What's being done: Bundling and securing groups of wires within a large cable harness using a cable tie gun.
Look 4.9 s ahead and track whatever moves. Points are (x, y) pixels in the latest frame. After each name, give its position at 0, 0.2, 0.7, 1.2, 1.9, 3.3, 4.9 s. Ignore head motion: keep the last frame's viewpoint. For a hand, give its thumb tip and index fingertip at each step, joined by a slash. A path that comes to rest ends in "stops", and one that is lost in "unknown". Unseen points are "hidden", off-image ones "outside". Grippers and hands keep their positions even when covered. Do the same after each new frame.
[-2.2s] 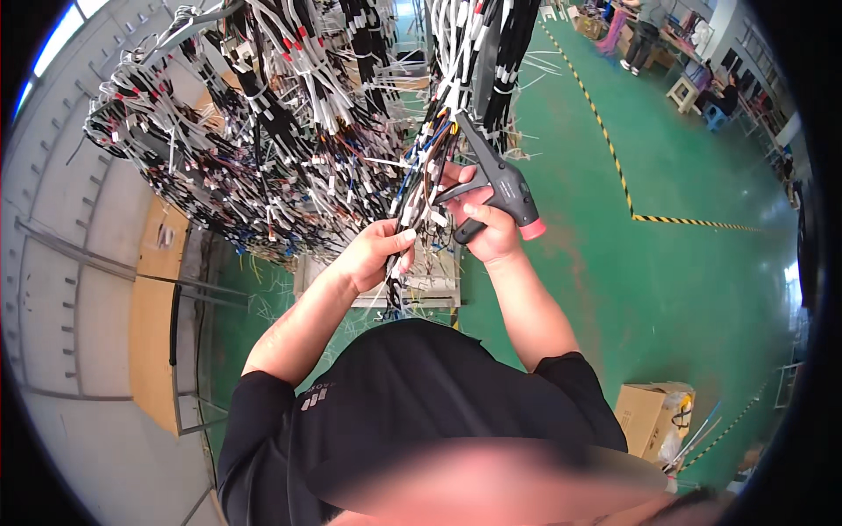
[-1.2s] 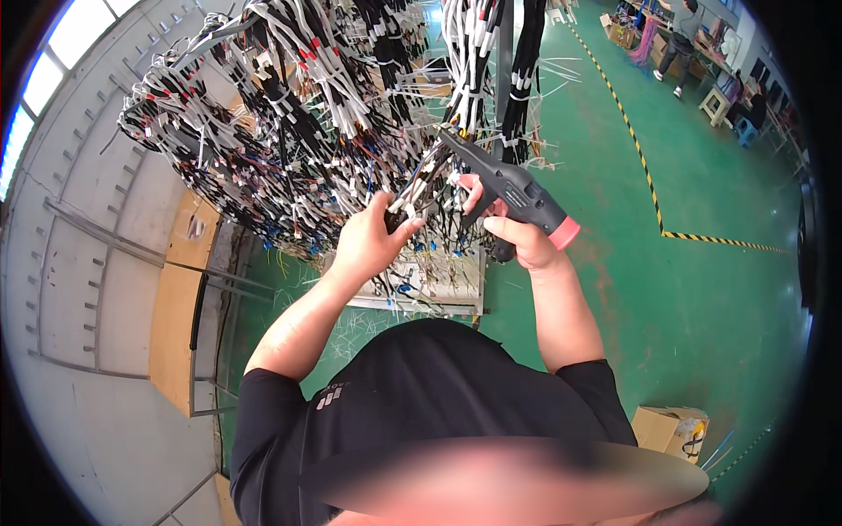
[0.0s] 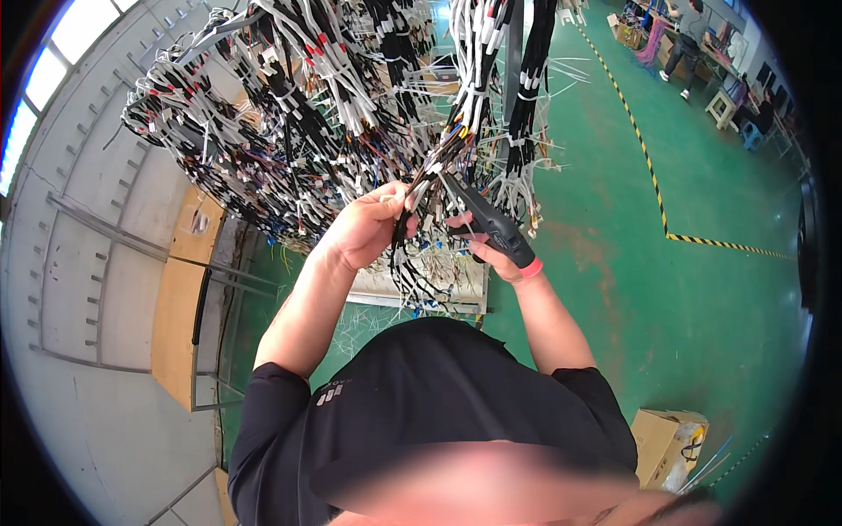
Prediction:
black cable tie gun with red cap: (496, 226) (490, 228) (497, 232) (511, 254) (453, 246) (498, 307) (476, 310)
black and white wire harness bundle: (445, 153) (442, 152) (444, 148) (439, 161) (435, 178) (401, 234) (414, 238)
left hand: (402, 194)/(403, 200) (402, 195)/(406, 200) (407, 197)/(410, 201) (405, 217)/(415, 176) (387, 301)/(396, 263) (362, 313)/(361, 321) (373, 317)/(378, 326)
right hand: (470, 244)/(461, 207) (465, 247)/(454, 210) (468, 246)/(467, 232) (474, 266)/(479, 238) (433, 284)/(422, 262) (470, 327)/(472, 286) (481, 305)/(477, 287)

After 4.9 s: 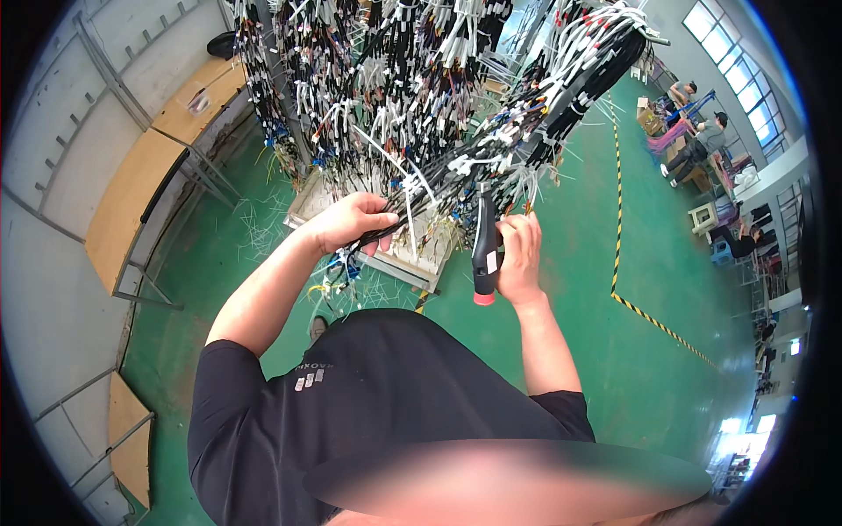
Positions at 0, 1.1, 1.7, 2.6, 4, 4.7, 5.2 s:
black cable tie gun with red cap: (485, 247) (507, 267) (490, 281) (521, 264) (485, 270) (490, 276) (481, 282)
left hand: (396, 217)/(395, 229) (418, 241)/(420, 246) (426, 244)/(423, 249) (427, 244)/(424, 245) (410, 230)/(401, 231) (415, 240)/(404, 234) (414, 238)/(401, 237)
right hand: (490, 245)/(497, 225) (479, 287)/(480, 254) (483, 280)/(494, 254) (494, 290)/(495, 252) (466, 297)/(459, 260) (467, 298)/(463, 264) (471, 284)/(482, 265)

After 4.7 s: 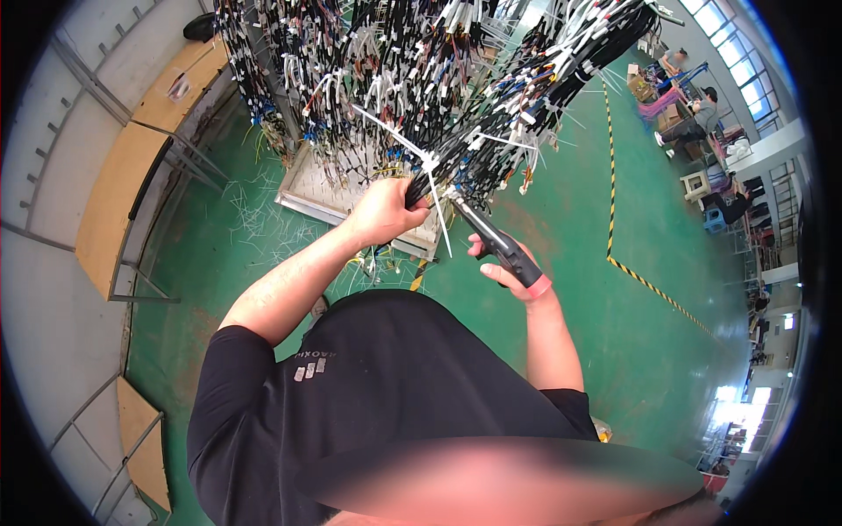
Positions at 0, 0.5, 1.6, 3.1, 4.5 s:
black cable tie gun with red cap: (504, 247) (494, 253) (551, 173) (519, 210) (470, 180)
black and white wire harness bundle: (476, 134) (473, 134) (477, 139) (483, 130) (480, 103)
left hand: (424, 213)/(413, 207) (423, 211)/(410, 210) (429, 203)/(419, 204) (428, 191)/(425, 194) (414, 157)/(421, 173)
right hand: (482, 270)/(475, 235) (484, 256)/(495, 236) (531, 202)/(520, 172) (526, 206)/(523, 183) (441, 185)/(437, 153)

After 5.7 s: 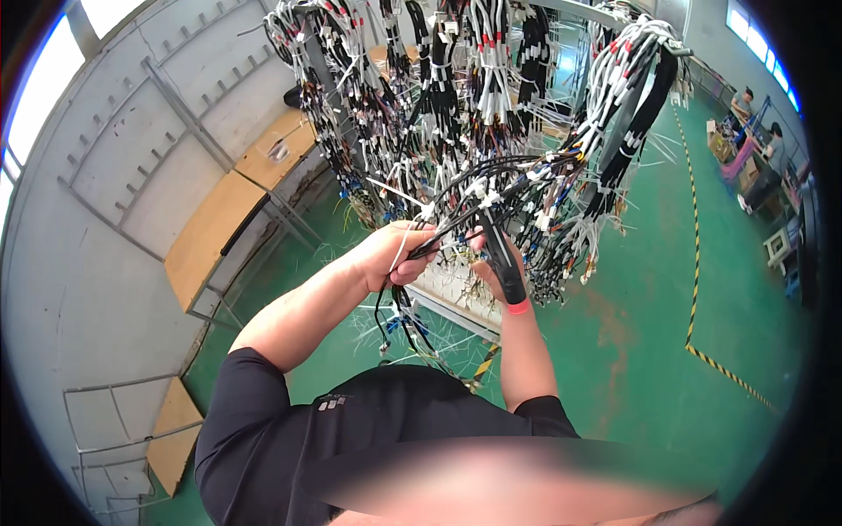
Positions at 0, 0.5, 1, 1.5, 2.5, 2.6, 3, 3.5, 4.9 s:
black cable tie gun with red cap: (504, 260) (485, 278) (484, 276) (480, 276) (482, 304) (487, 307) (491, 309) (495, 308) (495, 317)
left hand: (435, 230)/(430, 248) (429, 241)/(417, 238) (399, 221)/(395, 189) (401, 199)/(399, 210) (415, 221)/(413, 233) (416, 220)/(414, 233) (420, 228)/(416, 239) (429, 240)/(427, 238) (432, 234)/(421, 237)
right hand: (469, 261)/(477, 239) (486, 272)/(491, 252) (460, 272)/(470, 250) (450, 284)/(453, 250) (449, 322)/(447, 288) (453, 324)/(451, 291) (455, 324)/(454, 288) (460, 324)/(458, 288) (463, 338)/(464, 295)

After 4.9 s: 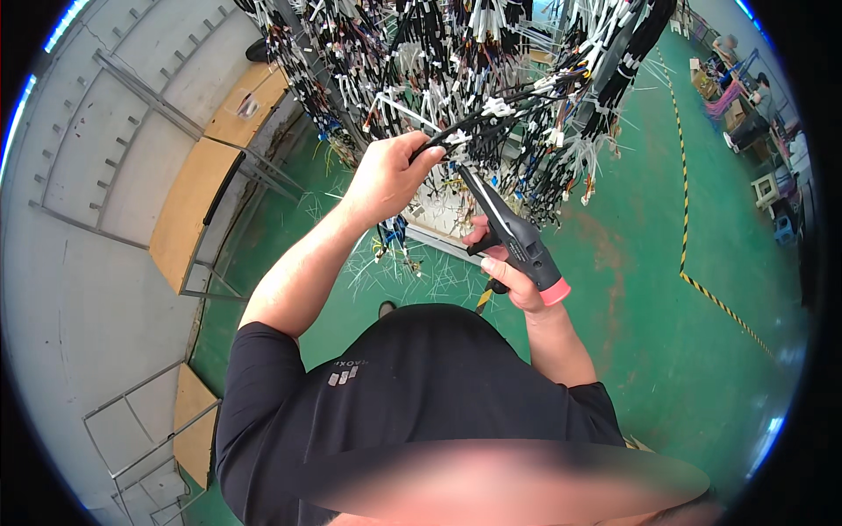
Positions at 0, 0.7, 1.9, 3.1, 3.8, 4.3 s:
black cable tie gun with red cap: (517, 238) (526, 236) (521, 225) (539, 252) (538, 271) (524, 269)
black and white wire harness bundle: (497, 109) (501, 114) (488, 102) (507, 138) (526, 147) (520, 135)
left hand: (440, 153)/(426, 159) (442, 159)/(431, 172) (433, 142)/(436, 159) (453, 190)/(473, 204) (457, 207)/(466, 184) (449, 198)/(455, 183)
right hand: (486, 263)/(480, 217) (494, 252)/(488, 215) (488, 251)/(476, 209) (519, 247)/(532, 223) (507, 287)/(513, 258) (491, 280)/(499, 249)

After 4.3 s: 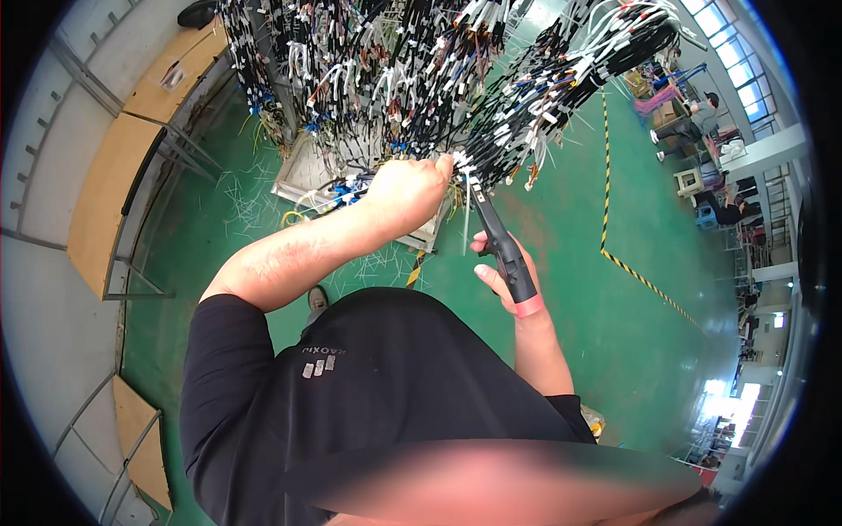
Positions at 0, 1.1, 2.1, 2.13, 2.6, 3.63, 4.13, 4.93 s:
black cable tie gun with red cap: (507, 256) (496, 234) (481, 157) (481, 156) (466, 151) (415, 278) (439, 282) (457, 308)
black and white wire harness bundle: (507, 129) (506, 137) (426, 172) (423, 172) (398, 168) (436, 153) (433, 149) (458, 194)
left hand: (426, 184)/(433, 169) (434, 193)/(444, 173) (360, 262)/(386, 230) (353, 263)/(381, 232) (321, 261)/(354, 259) (359, 261)/(358, 247) (356, 263)/(353, 249) (355, 272)/(360, 261)
right hand: (475, 268)/(481, 238) (461, 256)/(465, 219) (453, 180)/(449, 146) (454, 179)/(449, 144) (441, 163)/(438, 134) (428, 271)/(423, 255) (433, 284)/(423, 266) (449, 324)/(434, 298)

